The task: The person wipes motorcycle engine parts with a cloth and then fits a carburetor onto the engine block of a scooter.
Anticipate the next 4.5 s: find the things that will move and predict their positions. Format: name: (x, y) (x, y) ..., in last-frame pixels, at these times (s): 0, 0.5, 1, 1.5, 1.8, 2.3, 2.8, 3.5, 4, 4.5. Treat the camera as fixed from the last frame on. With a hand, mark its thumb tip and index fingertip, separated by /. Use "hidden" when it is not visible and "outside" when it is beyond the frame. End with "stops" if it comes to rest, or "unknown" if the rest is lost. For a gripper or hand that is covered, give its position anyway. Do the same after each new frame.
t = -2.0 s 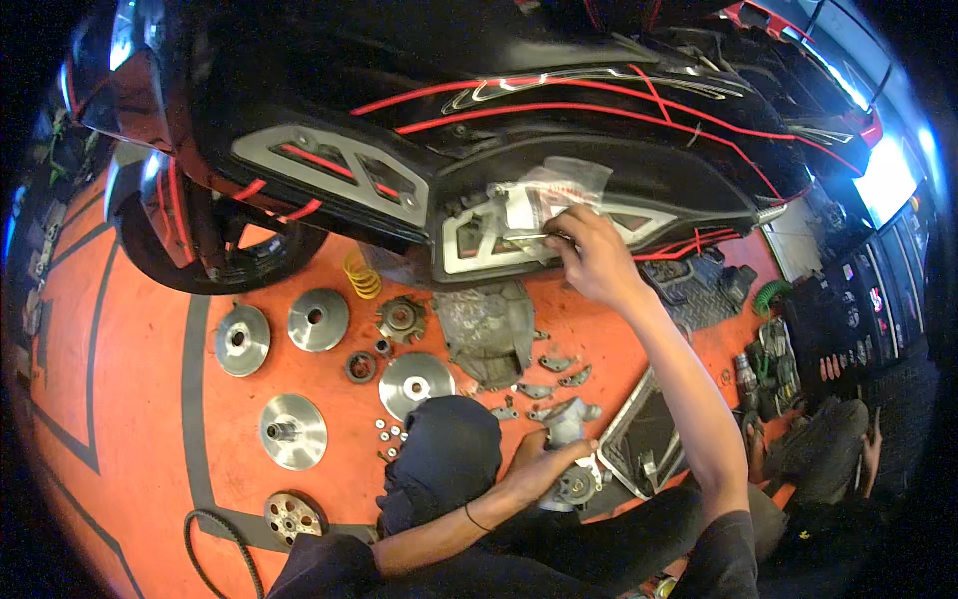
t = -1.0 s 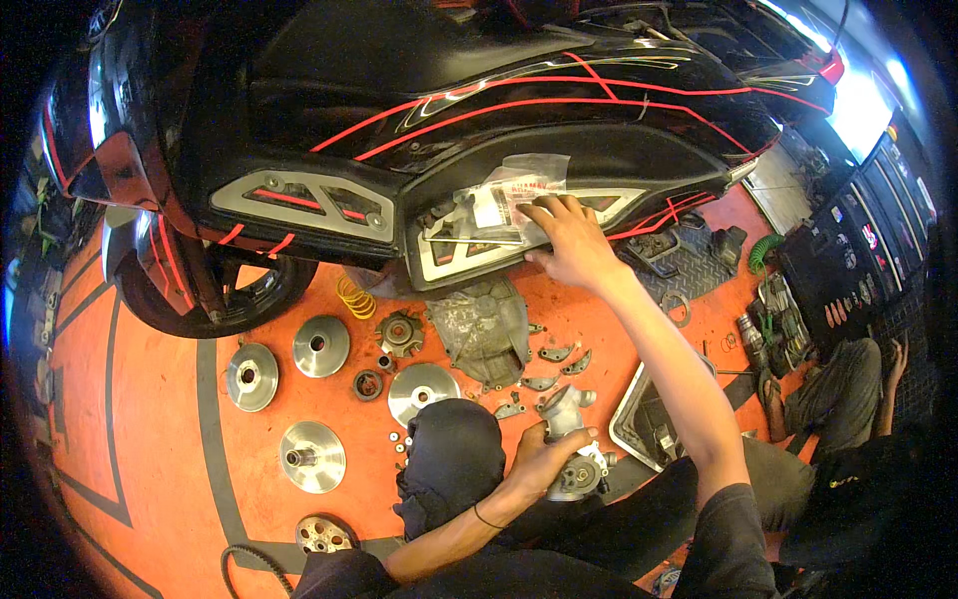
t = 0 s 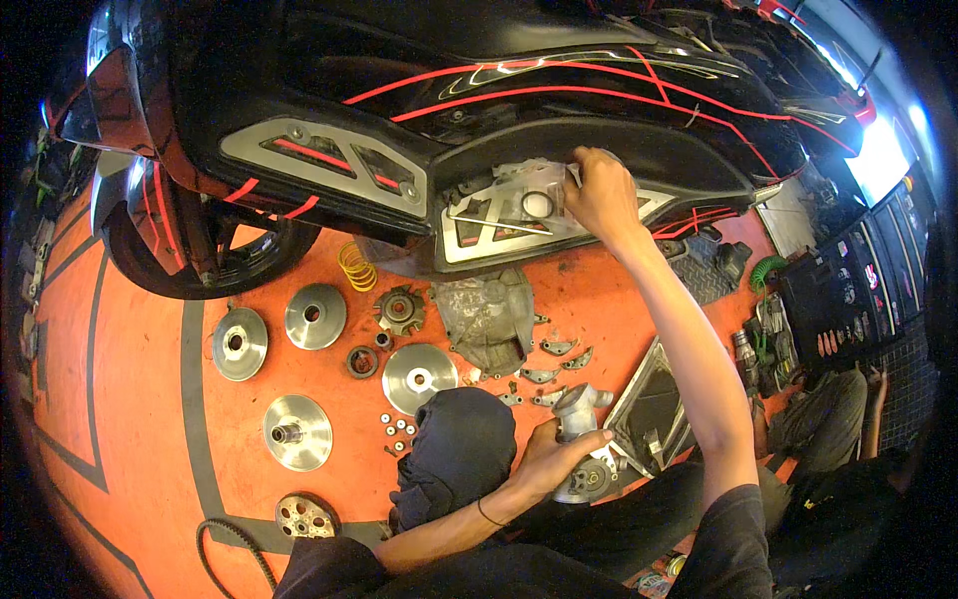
metal carburetor (throttle body): (584, 445) (585, 446) (585, 448) (578, 452) (553, 453) (555, 448) (563, 450) (566, 453) (573, 466) (544, 479)
plastic packets of O-rings: (531, 199) (526, 188) (530, 188) (657, 193) (767, 367) (748, 489) (765, 481) (767, 495) (787, 482) (711, 415)
small labelled plastic parts bag: (573, 275) (545, 378) stops
left hand: (606, 433)/(601, 425) (608, 437)/(599, 429) (607, 436)/(602, 415) (595, 438)/(585, 438) (556, 436)/(556, 425) (560, 417)/(563, 418) (569, 427)/(568, 430) (571, 430)/(564, 431) (579, 448)/(571, 437) (539, 476)/(547, 448)
right hand: (569, 171)/(575, 172) (549, 237)/(552, 192) (545, 195)/(566, 186) (685, 194)/(686, 186) (794, 385)/(792, 377) (771, 495)/(774, 502) (780, 491)/(780, 487) (776, 502)/(778, 499) (791, 494)/(787, 491) (601, 431)/(609, 408)

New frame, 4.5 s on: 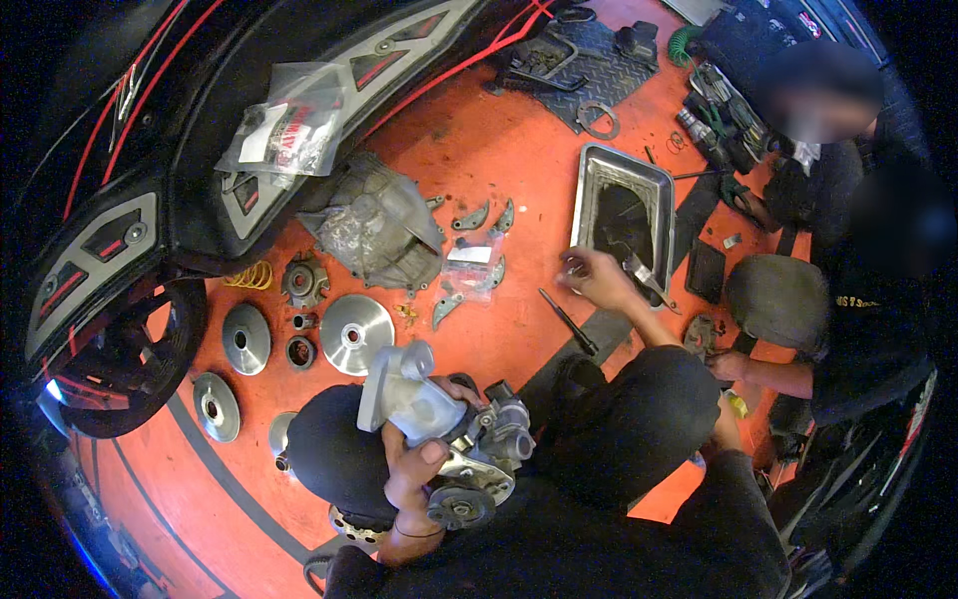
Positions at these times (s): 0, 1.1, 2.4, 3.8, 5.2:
metal carburetor (throttle body): (449, 434) (495, 418) (453, 428) (482, 368) (490, 360)
small labelled plastic parts bag: (470, 265) (311, 90) (313, 104) stops
left hand: (426, 443)/(448, 384) (505, 427)/(492, 389) (408, 408)/(416, 377) (467, 334)/(483, 335) (502, 338)/(476, 319)
right hand: (565, 290)/(563, 259) (344, 75)/(327, 109) (533, 271)/(537, 263) (693, 397)/(702, 393) (594, 469)/(617, 476)

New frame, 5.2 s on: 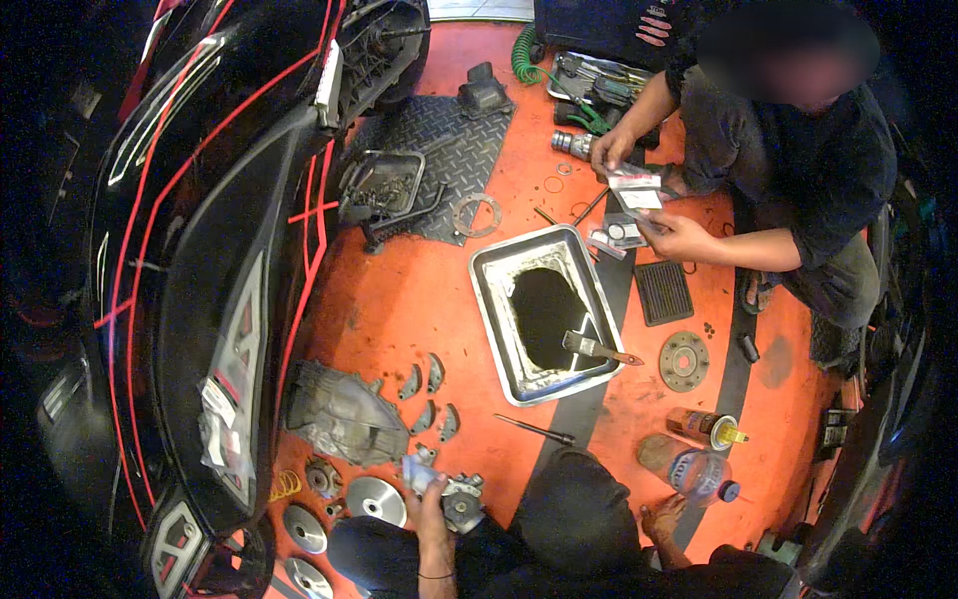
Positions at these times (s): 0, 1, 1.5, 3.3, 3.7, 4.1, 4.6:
metal carburetor (throttle body): (446, 496) outside hidden hidden hidden hidden hidden
dirty brown cloth: hidden hidden hidden (506, 572) (544, 552) outside hidden
left hand: (443, 480)/(428, 465) outside unknown
right hand: (642, 506)/(673, 498) outside (443, 316)/(478, 310) (516, 590)/(528, 587) (543, 559)/(550, 557) outside unknown

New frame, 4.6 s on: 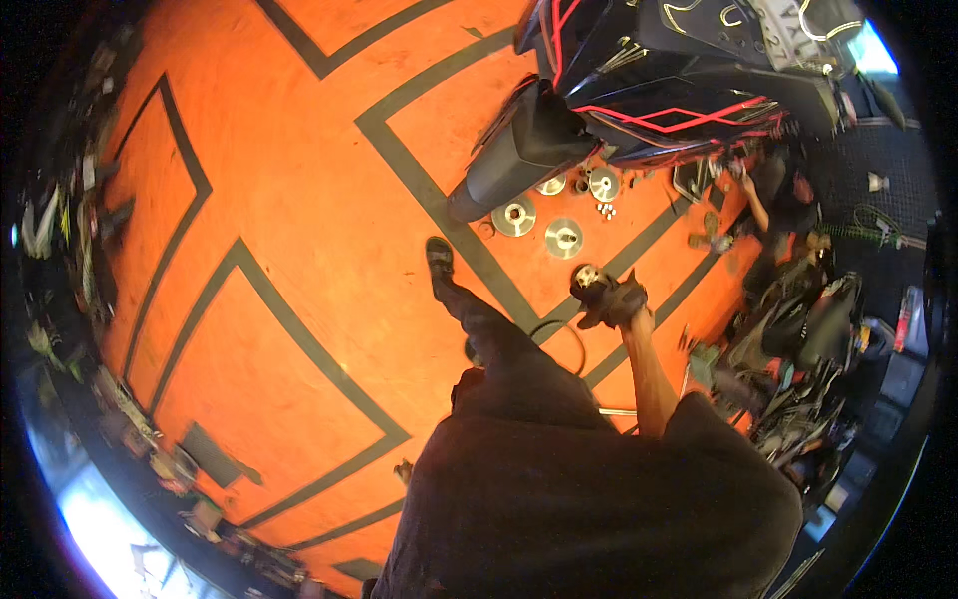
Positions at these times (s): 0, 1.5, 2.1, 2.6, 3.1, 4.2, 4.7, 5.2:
metal carburetor (throttle body): (406, 473) outside outside outside outside outside (700, 1) (692, 2)
dirty brown cloth: (611, 301) (492, 28) outside outside outside hidden outside outside
left hand: (396, 459)/(404, 454) outside outside outside outside outside outside/(717, 4) outside/(703, 5)
right hand: (639, 302)/(634, 300) (503, 8)/(510, 25) outside outside outside outside/(703, 3) outside/(705, 16) outside/(702, 14)

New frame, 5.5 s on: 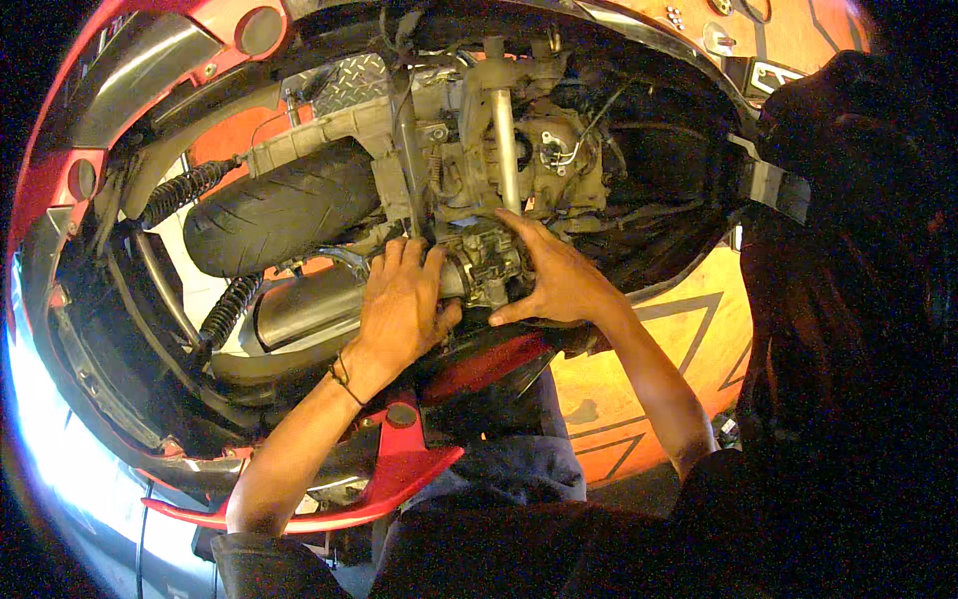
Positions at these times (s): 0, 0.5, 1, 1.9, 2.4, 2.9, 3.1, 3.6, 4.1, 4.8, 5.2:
metal carburetor (throttle body): (476, 265) (488, 264) (490, 258) (489, 260) (491, 259) (453, 272) stops
dirty brown cloth: (581, 341) (629, 234) (603, 169) (648, 168) (646, 168) (670, 253) (699, 288) (577, 130) (562, 147) (580, 148) (573, 149)
left hand: (447, 309)/(440, 249) (475, 295)/(474, 231) (474, 294)/(469, 232) (476, 295)/(470, 232) (479, 295)/(475, 225) (660, 277)/(651, 228) (677, 312)/(681, 273) (587, 377)/(586, 361) (595, 363)/(592, 351) (582, 358)/(581, 337) (580, 353)/(578, 326)
right hand: (501, 316)/(507, 209) (605, 147)/(620, 147) (595, 110)/(614, 118) (647, 132)/(659, 128) (638, 137)/(657, 133) (724, 238)/(707, 214) (723, 260)/(698, 237) (571, 145)/(575, 118) (565, 161)/(564, 153) (588, 155)/(588, 145) (567, 162)/(570, 157)

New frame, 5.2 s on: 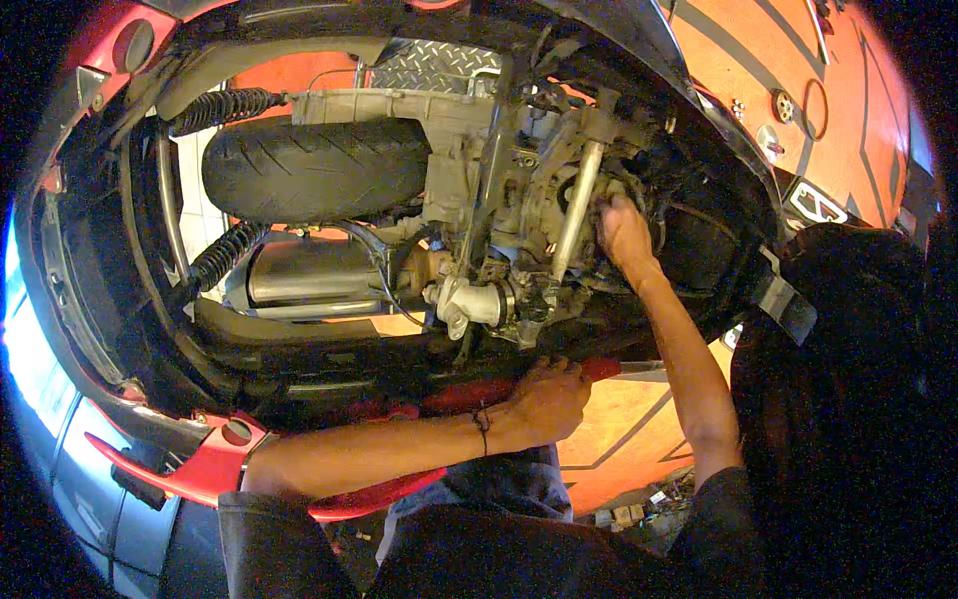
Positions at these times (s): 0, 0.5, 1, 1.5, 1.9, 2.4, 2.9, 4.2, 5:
dirty brown cloth: (614, 210) (606, 182) (618, 228) (613, 342) (706, 320) (501, 305) (531, 240) (514, 265) (648, 297)
oval intake spacer gasket: (604, 209) (604, 208) (603, 207) (584, 286) (563, 266) (518, 242) (509, 221) (525, 237) (541, 264)
left hand: (573, 405)/(576, 380) (566, 402)/(561, 381) (582, 379)/(582, 358) (608, 265)/(613, 266) (574, 216)/(619, 237) (527, 188)/(569, 201) (519, 175)/(575, 191) (534, 190)/(595, 196) (547, 204)/(588, 214)
right hand: (607, 221)/(610, 217) (592, 198)/(601, 195) (608, 204)/(628, 207) (603, 312)/(625, 285) (705, 321)/(711, 296) (531, 351)/(515, 322) (552, 310)/(562, 268) (515, 318)/(516, 266) (651, 324)/(648, 297)

